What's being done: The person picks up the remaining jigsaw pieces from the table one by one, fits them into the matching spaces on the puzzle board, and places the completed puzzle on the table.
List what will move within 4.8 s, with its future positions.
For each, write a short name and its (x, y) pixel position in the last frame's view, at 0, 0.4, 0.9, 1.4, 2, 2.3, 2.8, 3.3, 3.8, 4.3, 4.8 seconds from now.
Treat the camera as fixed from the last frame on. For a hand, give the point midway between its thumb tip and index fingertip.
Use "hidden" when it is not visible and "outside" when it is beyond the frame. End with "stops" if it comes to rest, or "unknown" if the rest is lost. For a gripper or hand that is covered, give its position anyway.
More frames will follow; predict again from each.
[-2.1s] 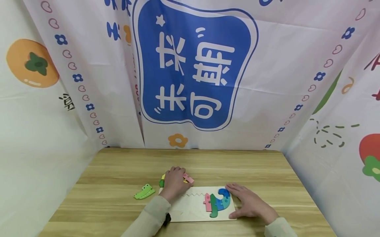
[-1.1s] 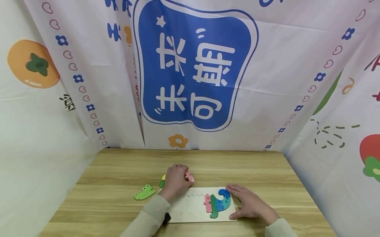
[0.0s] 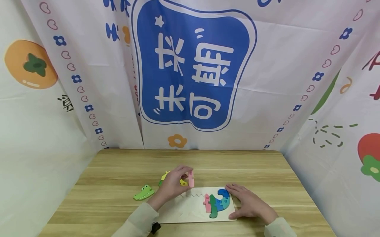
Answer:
light pink puzzle piece: (191, 179) (191, 183) (193, 187) (197, 195) (201, 202) stops
left hand: (187, 178) (188, 181) (190, 185) (193, 195) (198, 202) (199, 203) (200, 203) (200, 204) (201, 204) (199, 199) (181, 181)

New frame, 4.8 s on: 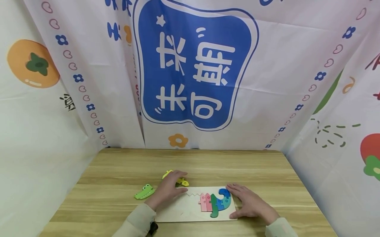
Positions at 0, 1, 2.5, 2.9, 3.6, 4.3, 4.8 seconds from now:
orange puzzle piece: (174, 176) (174, 176) (176, 173) (174, 172) (177, 175) (180, 183) (181, 187)
left hand: (182, 181) (172, 175) (174, 169) (172, 170) (175, 175) (178, 183) (180, 186)

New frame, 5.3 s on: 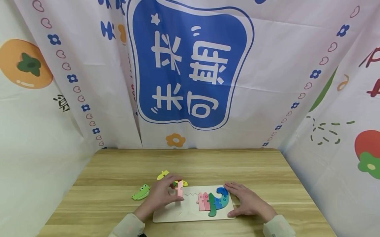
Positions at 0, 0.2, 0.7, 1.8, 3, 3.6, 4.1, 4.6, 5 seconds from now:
orange puzzle piece: (180, 189) (180, 191) (182, 193) (195, 202) stops
left hand: (179, 188) (179, 189) (181, 192) (192, 202) (194, 203) (195, 203) (194, 202) (180, 188) (176, 180)

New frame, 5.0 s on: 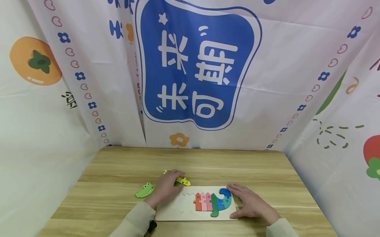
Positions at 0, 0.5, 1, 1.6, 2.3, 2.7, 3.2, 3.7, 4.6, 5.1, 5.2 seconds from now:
yellow puzzle piece: (183, 181) (183, 181) (183, 182) (182, 179) (177, 172) (180, 172) (178, 172) (180, 174) (180, 180) (184, 184) (185, 186)
left hand: (179, 179) (179, 180) (178, 180) (176, 178) (175, 171) (175, 172) (176, 172) (177, 174) (178, 180) (181, 184) (182, 186)

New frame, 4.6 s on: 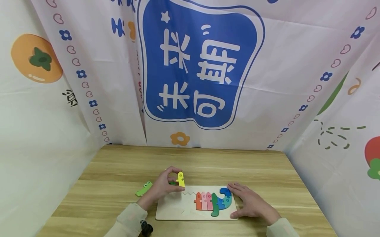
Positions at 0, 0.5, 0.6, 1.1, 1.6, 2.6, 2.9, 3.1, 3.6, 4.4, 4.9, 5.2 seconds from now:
yellow puzzle piece: (181, 179) (185, 183) (186, 185) (189, 195) (193, 199) stops
left hand: (179, 180) (182, 183) (183, 185) (186, 195) (190, 199) (191, 201) (191, 201) (191, 201) (189, 197) (165, 180) stops

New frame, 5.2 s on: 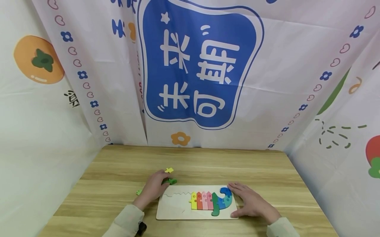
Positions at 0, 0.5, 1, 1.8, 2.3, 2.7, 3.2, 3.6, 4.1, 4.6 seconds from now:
dark green leg puzzle piece: (170, 181) (169, 174) (168, 175) (172, 179) (180, 188) (185, 197) (188, 200) stops
left hand: (166, 180) (166, 169) (166, 171) (170, 176) (178, 187) (183, 195) (187, 199) stops

